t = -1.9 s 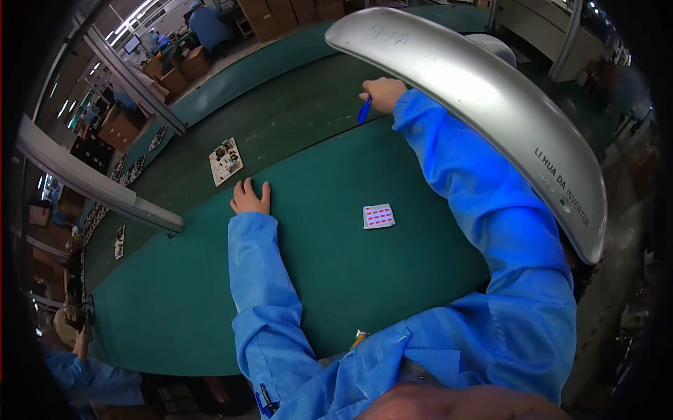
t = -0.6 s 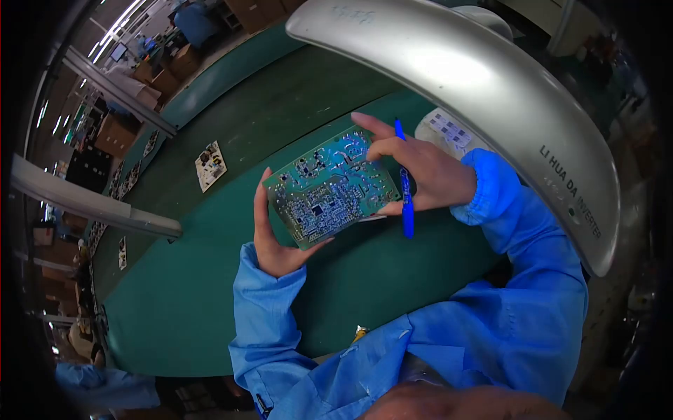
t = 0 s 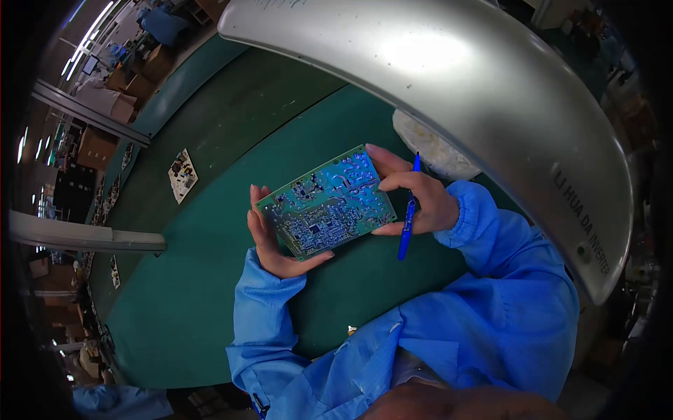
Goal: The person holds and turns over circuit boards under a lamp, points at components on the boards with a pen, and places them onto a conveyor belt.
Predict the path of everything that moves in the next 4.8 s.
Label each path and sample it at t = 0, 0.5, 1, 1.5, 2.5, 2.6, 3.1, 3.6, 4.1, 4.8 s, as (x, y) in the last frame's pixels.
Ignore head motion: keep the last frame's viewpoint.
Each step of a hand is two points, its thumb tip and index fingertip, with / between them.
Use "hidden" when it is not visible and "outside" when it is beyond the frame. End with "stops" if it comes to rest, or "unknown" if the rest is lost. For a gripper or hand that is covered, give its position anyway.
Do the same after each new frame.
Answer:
blue marker pen: (410, 207) (415, 199) (416, 190) (421, 185) (443, 172) (445, 172) (448, 163) (452, 143) (441, 146) (450, 143)
green and beige circuit board: (327, 203) (334, 196) (336, 192) (341, 188) (358, 161) (360, 161) (365, 155) (380, 139) (415, 158) (406, 144)
left hand: (330, 257)/(246, 208) (337, 251)/(250, 205) (345, 246)/(258, 202) (352, 238)/(264, 184) unknown
right hand: (384, 226)/(381, 188) (392, 217)/(387, 173) (389, 213)/(385, 159) (396, 207)/(391, 147) (413, 188)/(418, 137) (415, 188)/(419, 137) (418, 179)/(422, 130) (416, 127)/(414, 127) (409, 131)/(405, 136) (419, 126)/(412, 129)

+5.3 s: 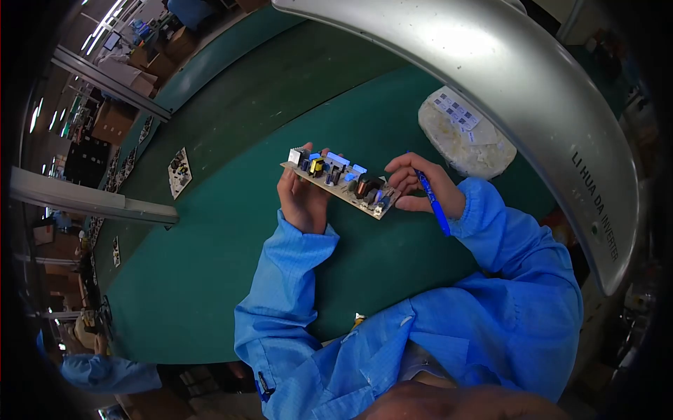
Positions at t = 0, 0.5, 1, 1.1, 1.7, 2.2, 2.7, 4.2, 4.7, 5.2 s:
blue marker pen: (433, 202) (432, 197) (410, 210) (410, 216) (435, 172) (440, 168) (443, 189) (460, 184) (460, 174) (468, 190)
green and beige circuit board: (340, 182) (348, 182) (329, 189) (326, 190) (351, 206) (365, 204) (362, 199) (381, 184) (385, 177) (394, 173)
left hand: (286, 166)/(309, 143) (292, 162)/(335, 146) (274, 156)/(327, 128) (267, 156)/(324, 126) (291, 163)/(362, 142) (312, 162)/(376, 145) (302, 154)/(368, 133) (324, 139)/(396, 131) (329, 132)/(399, 121) (341, 128)/(404, 119)
right hand: (396, 199)/(391, 172) (395, 208)/(395, 172) (377, 230)/(375, 199) (377, 236)/(373, 206) (390, 177)/(388, 167) (391, 172)/(393, 168) (407, 182)/(402, 167) (432, 184)/(429, 173) (436, 178)/(435, 166) (436, 189)/(434, 185)

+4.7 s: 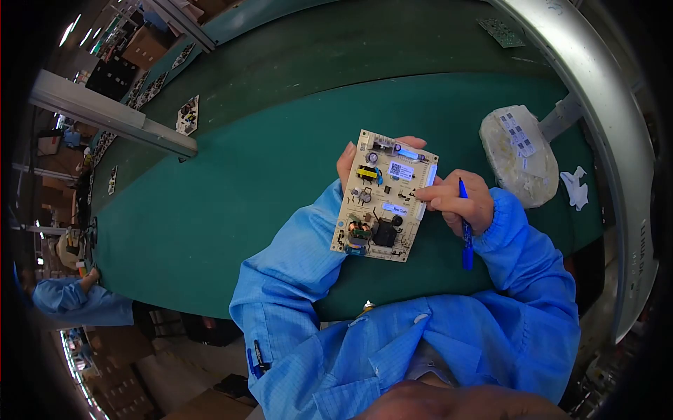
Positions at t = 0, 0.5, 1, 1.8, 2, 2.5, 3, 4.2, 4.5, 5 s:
blue marker pen: (465, 223) (466, 242) (479, 240) (474, 238) (473, 238) (476, 225) (481, 219) (523, 160) stops
green and beige circuit board: (385, 196) (396, 195) (405, 191) (408, 191) (408, 191) (395, 176) (403, 172) (455, 89) (446, 92) (446, 91)
left hand: (340, 130)/(421, 140) (354, 131)/(428, 138) (351, 126)/(434, 131) (354, 127)/(439, 143) (354, 128)/(439, 143) (347, 114)/(423, 114) (355, 110)/(427, 109) (402, 130)/(394, 98) (427, 146)/(384, 95) (429, 149)/(374, 89)
right hand: (439, 216)/(440, 206) (434, 227)/(432, 226) (445, 226)/(442, 222) (445, 231)/(443, 226) (445, 226)/(444, 224) (439, 234)/(449, 213) (445, 237)/(458, 211) (503, 123)/(516, 109) (496, 125)/(508, 111) (497, 131)/(510, 120)

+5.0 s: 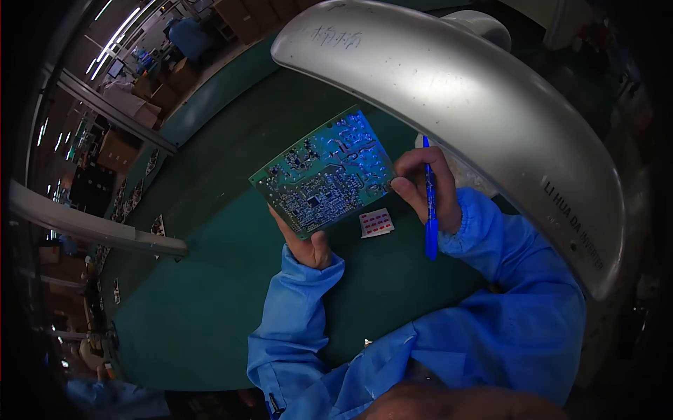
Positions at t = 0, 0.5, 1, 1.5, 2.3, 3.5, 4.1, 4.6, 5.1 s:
blue marker pen: (430, 197) (420, 189) (414, 180) (408, 163) (399, 179) (341, 81) (312, 108) (402, 196) (406, 203)
green and beige circuit board: (324, 172) (286, 184) (300, 168) (338, 143) (282, 215) (221, 171) stops
green and beige circuit board: (376, 65) (376, 65) (376, 65) (376, 65) (376, 65) (336, 70) (296, 113) (328, 199) (336, 180)
left hand: (322, 236)/(269, 195) (322, 229)/(269, 195) (321, 215)/(275, 187) (277, 183)/(298, 168) (278, 217)/(332, 192) (259, 187)/(234, 178) (269, 185)/(236, 170) (328, 242)/(271, 192) (333, 241)/(269, 201)
right hand: (395, 183)/(403, 165) (386, 172)/(391, 150) (382, 160)/(384, 144) (389, 141)/(392, 135) (369, 162)/(373, 154) (337, 81)/(339, 56) (317, 124)/(310, 86) (385, 216)/(368, 161) (379, 218)/(380, 167)

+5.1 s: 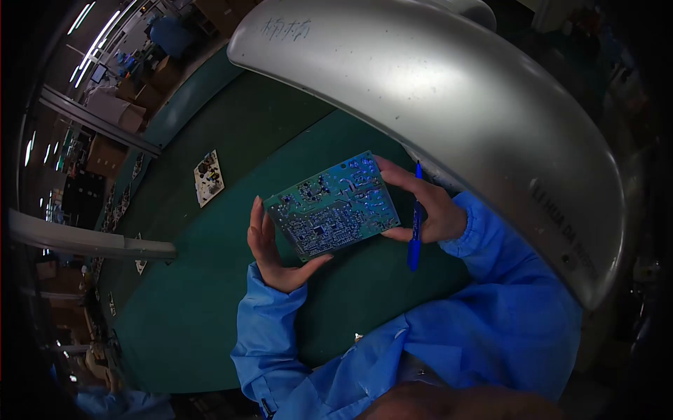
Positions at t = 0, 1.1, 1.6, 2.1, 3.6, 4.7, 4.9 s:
blue marker pen: (416, 215) (410, 210) (408, 209) (405, 209) (402, 209) (422, 194) (427, 189)
green and beige circuit board: (331, 206) (309, 212) (299, 217) (294, 217) (305, 209) (339, 179) (351, 171)
left hand: (330, 260)/(249, 223) (335, 256)/(262, 213) (335, 257)/(258, 215) (334, 255)/(255, 212) (333, 254)/(283, 229) (346, 240)/(292, 200) (351, 241)/(294, 196)
right hand: (384, 232)/(385, 172) (388, 227)/(376, 170) (386, 224)/(376, 167) (385, 224)/(374, 163) (380, 218)/(372, 179) (398, 212)/(393, 157) (400, 208)/(402, 152)

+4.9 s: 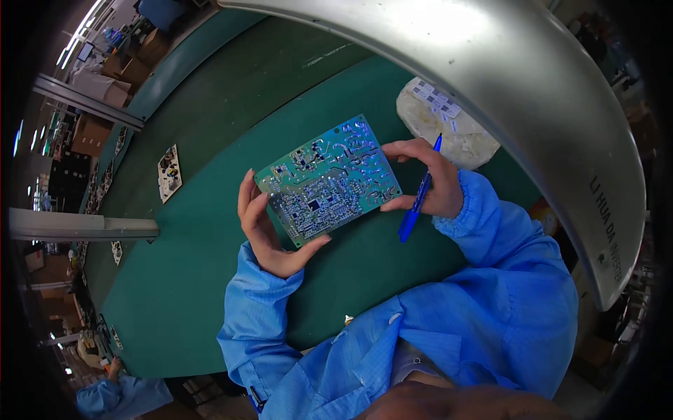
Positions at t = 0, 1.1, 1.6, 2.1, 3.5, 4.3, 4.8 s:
blue marker pen: (422, 189) (423, 150) (409, 162) (422, 155) (443, 139) (457, 132) (452, 91)
green and beige circuit board: (328, 181) (377, 172) (385, 172) (379, 156) (352, 138) (350, 150) (391, 158)
left hand: (330, 241)/(265, 192) (367, 233)/(325, 184) (409, 221)/(327, 127) (400, 189)/(309, 115) (291, 131)/(341, 111) (279, 119)/(352, 89) (325, 120)/(391, 100)
right hand: (388, 206)/(396, 144) (393, 131)/(389, 128) (381, 143)/(376, 144) (392, 134)/(384, 134) (406, 152)/(398, 115) (434, 141)/(410, 119) (415, 114)/(414, 111)

